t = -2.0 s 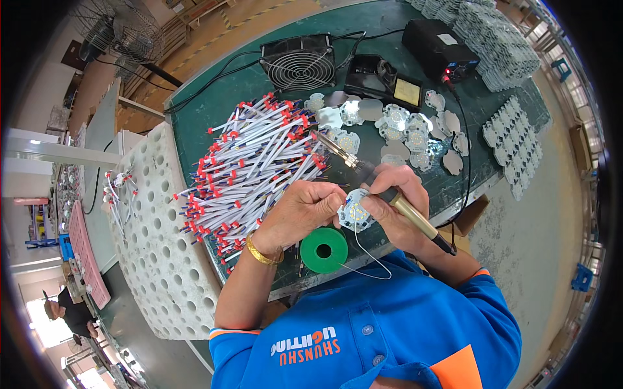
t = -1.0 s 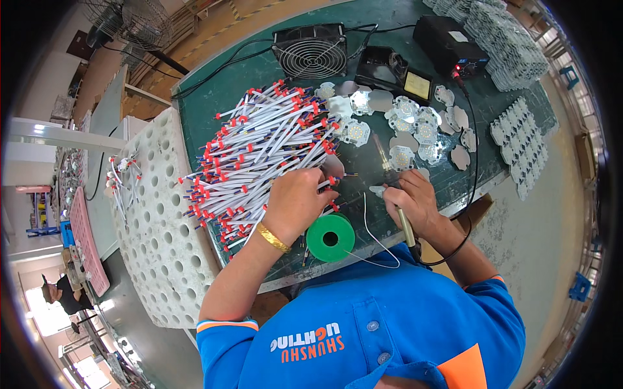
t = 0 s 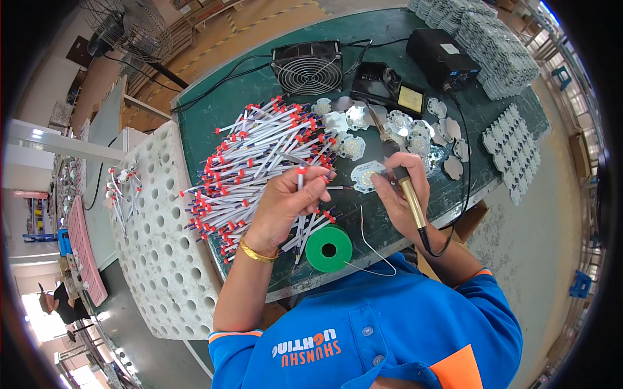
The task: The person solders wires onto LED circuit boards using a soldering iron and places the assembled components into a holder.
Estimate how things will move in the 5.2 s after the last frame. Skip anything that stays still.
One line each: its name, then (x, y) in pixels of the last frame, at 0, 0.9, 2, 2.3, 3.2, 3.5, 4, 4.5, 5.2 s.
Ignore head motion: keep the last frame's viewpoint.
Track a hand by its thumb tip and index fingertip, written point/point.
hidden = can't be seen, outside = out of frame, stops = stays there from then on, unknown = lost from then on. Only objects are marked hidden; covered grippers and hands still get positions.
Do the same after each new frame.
soldering iron with brass handle: (400, 172) (398, 167) (393, 175) (390, 164) (381, 161) (425, 168) (428, 255) (423, 256) (410, 257)
bunch of wired LED boards: (294, 162) (309, 162) (306, 162) (308, 164) (315, 160) (319, 168) (320, 173) stops
round white LED board: (368, 177) (365, 167) (361, 171) (354, 171) (350, 174) (360, 181) (364, 185) (368, 190) (365, 184)
white wire with red collar: (319, 189) (328, 193) (324, 190) (324, 189) (325, 193) (327, 201) (329, 206) (330, 211) (332, 206)
left hand: (322, 179)/(329, 176) (336, 186)/(341, 180) (334, 185)/(335, 176) (336, 186)/(336, 179) (339, 191)/(332, 197) (343, 198)/(337, 202) unknown
right hand: (375, 176)/(388, 163) (371, 168)/(387, 156) (369, 170)/(380, 163) (365, 168)/(373, 153) (360, 172)/(364, 154) (397, 184)/(402, 168) (439, 284)/(419, 260) (424, 271)/(411, 265) (409, 261)/(398, 264)

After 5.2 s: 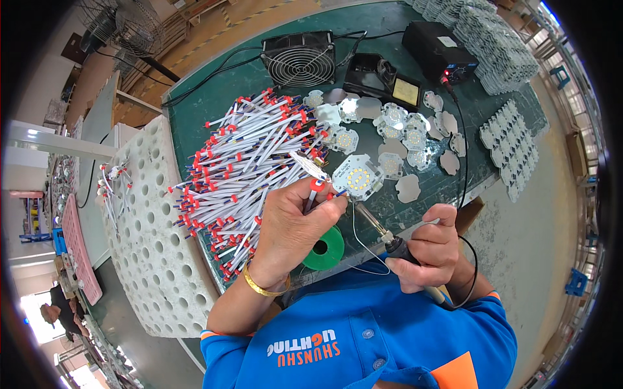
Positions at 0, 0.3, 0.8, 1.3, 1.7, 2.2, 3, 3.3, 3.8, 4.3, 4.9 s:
soldering iron with brass handle: (405, 255) (430, 225) (387, 167) (386, 179) (386, 187) (392, 186) (430, 242) (424, 244) (412, 244) (400, 195) (390, 185)
bunch of wired LED boards: (310, 167) (312, 164) (311, 161) (302, 159) (307, 161) (312, 162) (324, 182) (323, 183) (318, 179) (319, 172) (315, 162)
round white LED board: (357, 178) (358, 176) (361, 183) (355, 181) (356, 186) (362, 187) (362, 215) (363, 217) (359, 213) stops
left hand: (339, 200)/(334, 205) (341, 197)/(338, 200) (339, 192)/(341, 188) (330, 186)/(336, 172) (335, 191)/(339, 178) (341, 191)/(346, 180) (344, 219)/(343, 207) (345, 221)/(344, 208) (340, 211)/(343, 203) (341, 201)/(345, 194) (337, 185)/(342, 187)
right hand: (404, 259)/(393, 262) (420, 240)/(419, 232) (366, 181)/(370, 161) (356, 178)/(374, 175) (353, 185)/(374, 183) (360, 190)/(384, 186) (437, 256)/(428, 255) (428, 254)/(420, 260) (417, 252)/(404, 256) (379, 210)/(386, 194) (371, 199)/(382, 189)

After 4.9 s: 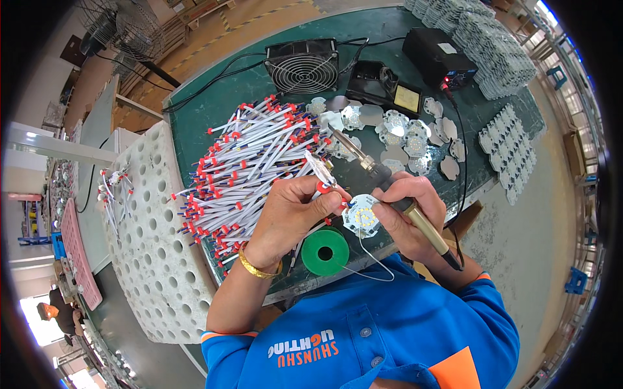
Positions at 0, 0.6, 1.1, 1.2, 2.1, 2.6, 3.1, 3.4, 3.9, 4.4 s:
soldering iron with brass handle: (394, 193) (430, 171) (399, 164) (400, 161) (418, 166) (403, 166) (384, 172) (387, 173) (386, 171) (377, 185)
bunch of wired LED boards: (320, 170) (286, 165) (260, 184) (268, 186) (305, 154) (249, 175) (296, 171) (298, 172) (296, 173) (312, 173)
round white LED board: (363, 216) (293, 164) hidden hidden hidden hidden hidden hidden hidden hidden
round white LED board: (392, 168) (392, 168) (390, 167) (390, 167) (398, 174) (379, 179) (356, 175) (360, 174) (358, 175) (353, 186)
white wire with red collar: hidden hidden hidden hidden hidden (288, 209) (318, 207) stops
left hand: (343, 193)/(347, 195) (268, 175)/(294, 193) (290, 185)/(295, 179) (293, 182)/(293, 174) (317, 160)/(311, 150) (280, 169)/(293, 166) (329, 192)/(337, 188) (335, 194)/(337, 188) (334, 199)/(337, 190) (330, 191)/(335, 185)
right hand: (375, 206)/(387, 197) (410, 170)/(414, 163) (392, 182)/(393, 163) (393, 182)/(393, 161) (393, 176)/(409, 163) (380, 184)/(393, 162) (361, 177)/(372, 161) (366, 176)/(377, 160) (364, 178)/(373, 161) (365, 190)/(365, 185)

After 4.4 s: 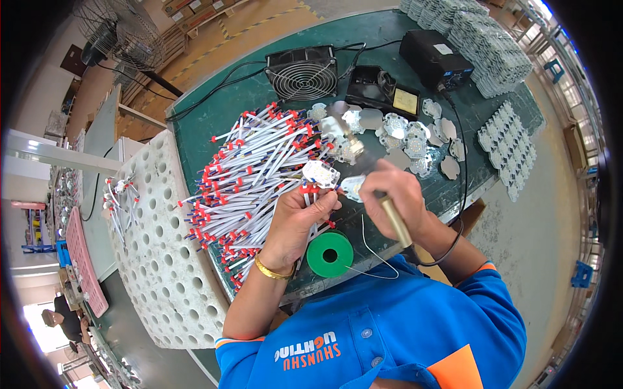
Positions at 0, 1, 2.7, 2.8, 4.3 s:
soldering iron with brass handle: (378, 187) (374, 171) (431, 263) (429, 263) (404, 258)
bunch of wired LED boards: (314, 177) (311, 175) (312, 197) (312, 197) (309, 188)
round white LED board: (354, 188) (353, 184) (365, 198) (365, 198) (363, 188)
left hand: (332, 194)/(338, 188) (340, 196)/(338, 199) (350, 213)/(343, 195) (349, 213)/(343, 195) (346, 206)/(343, 199)
right hand: (367, 192)/(366, 187) (363, 186)/(363, 166) (438, 300)/(425, 269) (435, 299)/(423, 271) (408, 265)/(398, 264)

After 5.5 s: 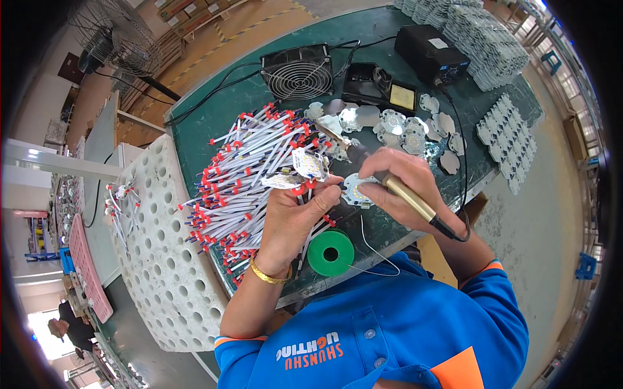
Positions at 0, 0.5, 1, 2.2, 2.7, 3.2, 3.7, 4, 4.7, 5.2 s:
soldering iron with brass handle: (380, 173) (380, 185) (391, 192) (431, 244) (429, 243) (438, 237) (392, 200) (393, 198) (448, 174) (426, 191)
bunch of wired LED boards: (297, 174) (303, 173) (312, 173) (316, 203) (318, 202) (318, 193) (326, 182) (326, 176) (265, 160) (269, 173)
round white LED board: (359, 191) (355, 191) (363, 195) (367, 226) (368, 226) (365, 220) (366, 212) (362, 217) hidden hidden
left hand: (338, 190)/(337, 182) (336, 196)/(340, 183) (345, 194)/(350, 187) (351, 222)/(349, 212) (353, 221)/(351, 213) (347, 215)/(347, 218) (348, 202)/(347, 207) (345, 193)/(348, 199) (259, 179)/(283, 188) (298, 191)/(304, 187)
right hand: (365, 187)/(368, 173) (360, 188)/(368, 183) (366, 195)/(379, 187) (437, 248)/(433, 255) (434, 246)/(428, 258) (436, 242)/(431, 244) (373, 208)/(382, 199) (370, 210)/(382, 202) (424, 179)/(430, 171) (417, 206)/(417, 193)

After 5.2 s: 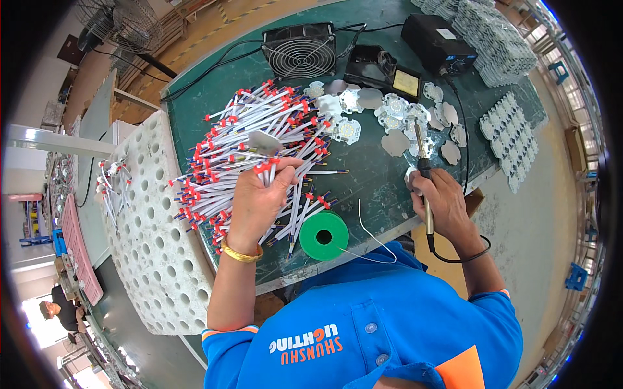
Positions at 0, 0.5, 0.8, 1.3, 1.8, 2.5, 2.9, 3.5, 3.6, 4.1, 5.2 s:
soldering iron with brass handle: (425, 180) (436, 167) (445, 156) (382, 160) (391, 135) (403, 128) (405, 124) (395, 138) (402, 127) (389, 135) (390, 139)
bunch of wired LED boards: (264, 151) (306, 144) (279, 137) (303, 145) (319, 143) (302, 133) (306, 134) (297, 132) (290, 136) (297, 144) (298, 150)
round white LED board: (412, 179) (417, 169) (414, 164) (351, 182) (366, 152) (369, 141) (371, 134) (365, 139) (372, 135) (363, 150) (360, 159)
white wire with red collar: hidden hidden (294, 168) (319, 172) (336, 182) (320, 171) (324, 174) (319, 166) (321, 165) (321, 167) (322, 176)
left hand: (293, 170)/(299, 167) (311, 168)/(302, 164) (302, 160)/(298, 160) (330, 169)/(331, 162) (346, 170)/(350, 169) (329, 153)/(340, 146) (336, 160)/(341, 149) (331, 156)/(336, 151) (334, 155)/(338, 149) (343, 167)/(339, 155) (342, 178)/(334, 169)
right hand: (415, 195)/(416, 181) (428, 172)/(429, 163) (422, 163)/(433, 154) (370, 177)/(372, 162) (356, 150)/(372, 130) (367, 151)/(386, 121) (371, 142)/(392, 115) (373, 150)/(377, 131) (377, 145)/(384, 120) (369, 159)/(373, 129) (368, 161)/(373, 134)

